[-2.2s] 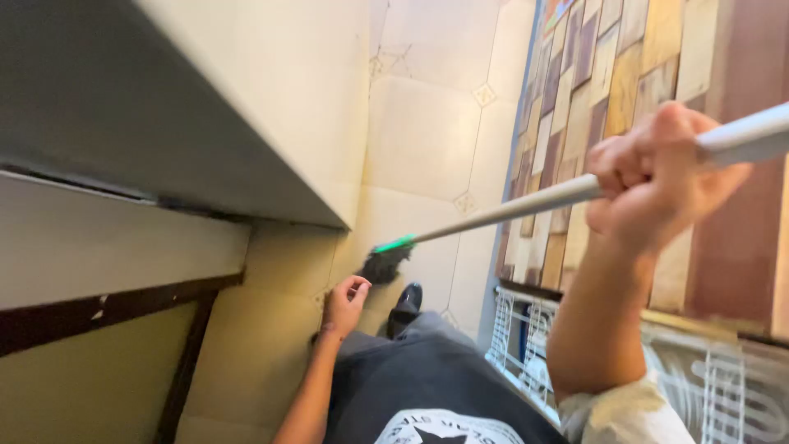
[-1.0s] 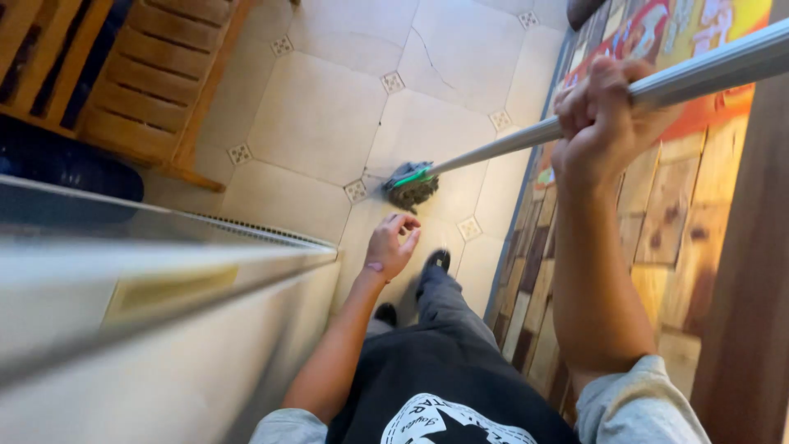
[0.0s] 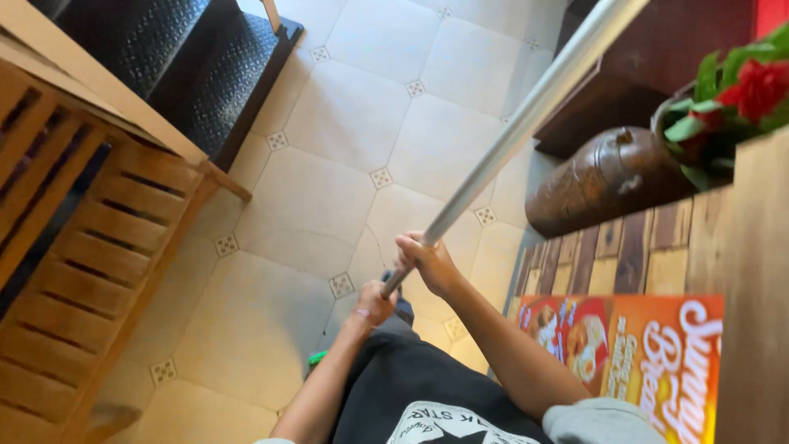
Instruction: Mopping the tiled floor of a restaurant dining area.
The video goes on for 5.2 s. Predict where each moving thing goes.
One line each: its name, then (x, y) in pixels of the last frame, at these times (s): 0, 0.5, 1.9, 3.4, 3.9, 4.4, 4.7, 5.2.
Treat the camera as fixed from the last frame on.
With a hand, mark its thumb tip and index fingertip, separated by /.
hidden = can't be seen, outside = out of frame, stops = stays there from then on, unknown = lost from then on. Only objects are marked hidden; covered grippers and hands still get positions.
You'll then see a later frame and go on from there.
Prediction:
string mop with silver handle and green clamp: (444, 222) (486, 105) outside outside outside outside outside outside
left hand: (395, 294)/(389, 303) (416, 170)/(411, 177) outside outside outside outside outside outside
right hand: (397, 246)/(405, 262) (446, 88)/(457, 101) outside outside outside outside outside outside

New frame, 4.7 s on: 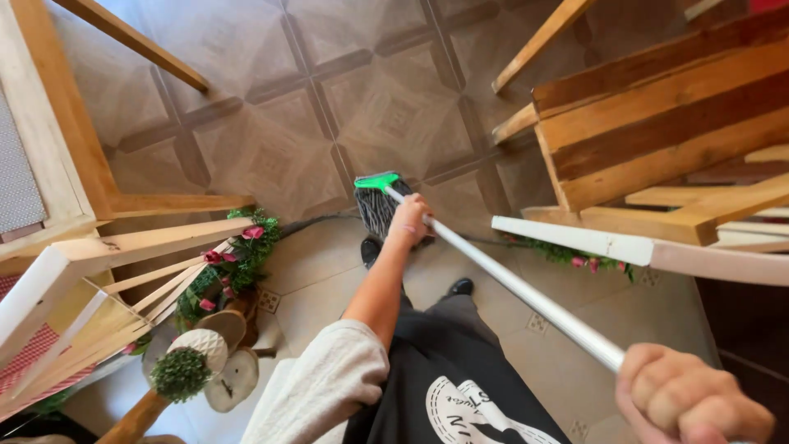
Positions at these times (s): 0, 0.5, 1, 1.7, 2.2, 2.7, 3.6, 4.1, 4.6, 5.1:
string mop with silver handle and green clamp: (462, 245) (477, 338) (455, 362) (421, 300) (375, 221) (369, 233) (441, 421) (434, 317) (349, 118) (313, 20)
left hand: (434, 231)/(431, 221) (468, 318)/(458, 312) (441, 340)/(443, 340) (405, 273)/(412, 261) (358, 236)/(371, 189) (360, 252)/(368, 203) outside/(445, 396) (404, 339)/(433, 292) (359, 219)/(378, 171) (300, 168)/(305, 126)
right hand: (678, 395)/(703, 398) outside outside outside (412, 366)/(427, 344) (391, 400)/(412, 375) unknown

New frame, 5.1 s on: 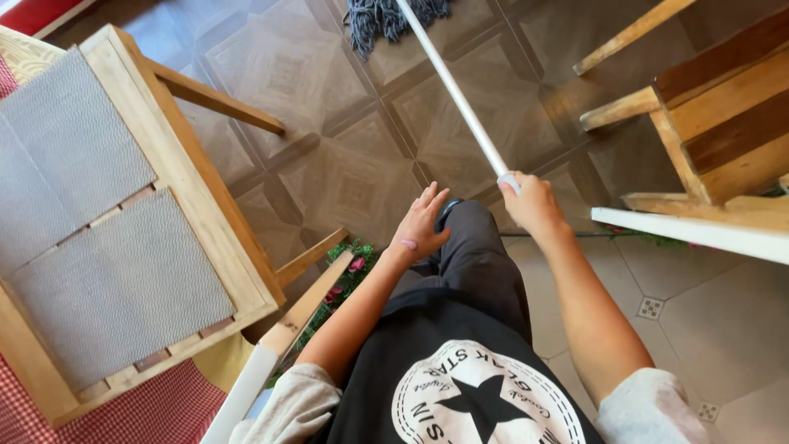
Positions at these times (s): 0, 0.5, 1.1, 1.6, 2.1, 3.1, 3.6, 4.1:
string mop with silver handle and green clamp: (449, 84) (441, 29) outside outside outside outside outside outside
left hand: (449, 229)/(447, 186) (473, 143)/(488, 100) (478, 40)/(463, 30) outside outside outside outside outside
right hand: (505, 184)/(507, 176) (526, 187)/(535, 175) (526, 51)/(531, 6) outside outside outside outside outside

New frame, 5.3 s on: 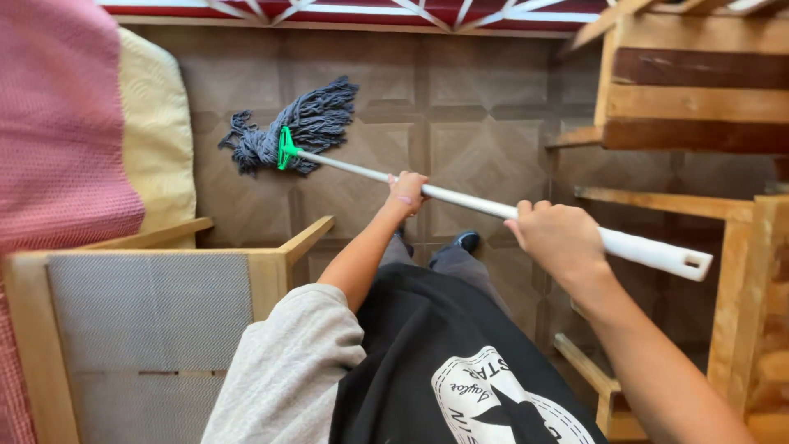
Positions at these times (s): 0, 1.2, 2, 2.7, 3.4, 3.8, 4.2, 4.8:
string mop with silver handle and green clamp: (438, 194) (596, 243) (401, 163) (425, 115) (644, 138) (630, 147) (536, 89) (355, 9)
left hand: (429, 199)/(427, 192) (670, 294)/(664, 281) (399, 188)/(386, 155) (420, 128)/(409, 129) (718, 181)/(696, 176) (703, 192)/(675, 182) (605, 119)/(582, 110) (371, 40)/(346, 16)
right hand: (509, 224)/(537, 223) outside (471, 178)/(485, 174) (506, 112)/(527, 111) unknown

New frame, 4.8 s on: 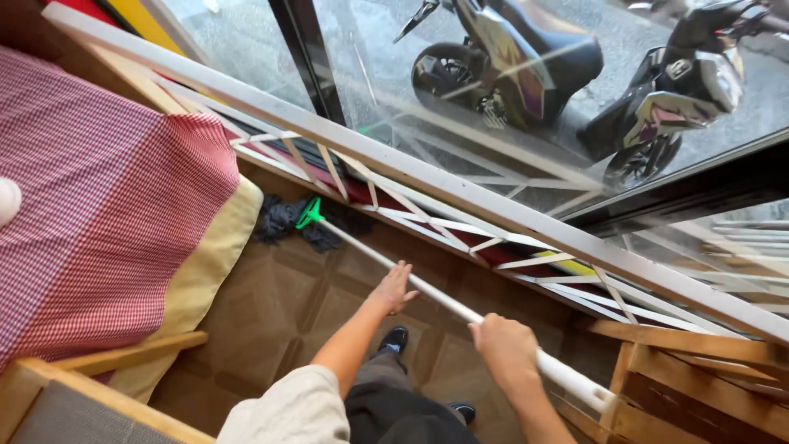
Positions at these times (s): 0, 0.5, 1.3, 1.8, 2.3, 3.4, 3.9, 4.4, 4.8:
string mop with silver handle and green clamp: (417, 282) (489, 337) outside outside (432, 322) outside outside outside outside
left hand: (420, 292)/(408, 262) (479, 343)/(466, 315) outside outside (430, 328)/(425, 310) outside outside outside outside
right hand: (471, 325)/(492, 337) (570, 400)/(588, 409) outside outside (486, 384)/(506, 399) outside outside outside outside

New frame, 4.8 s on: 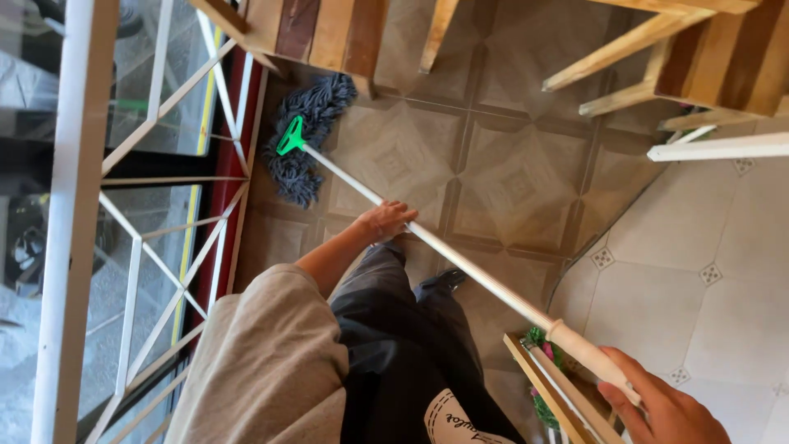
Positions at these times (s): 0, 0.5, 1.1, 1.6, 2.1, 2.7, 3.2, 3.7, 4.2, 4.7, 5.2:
string mop with silver handle and green clamp: (425, 237) (559, 337) (588, 295) (589, 227) (618, 238) (713, 363) (692, 274) (754, 186) (745, 175) (712, 219) (768, 251)
left hand: (408, 233)/(417, 219) (546, 327)/(550, 321) (553, 283)/(561, 275) (558, 220)/(563, 208) (550, 220)/(557, 210) (615, 310)/(622, 304) (612, 246)/(621, 230) (644, 170)/(647, 153) (651, 176)/(646, 172) (634, 211)/(621, 210) (706, 233)/(694, 234)

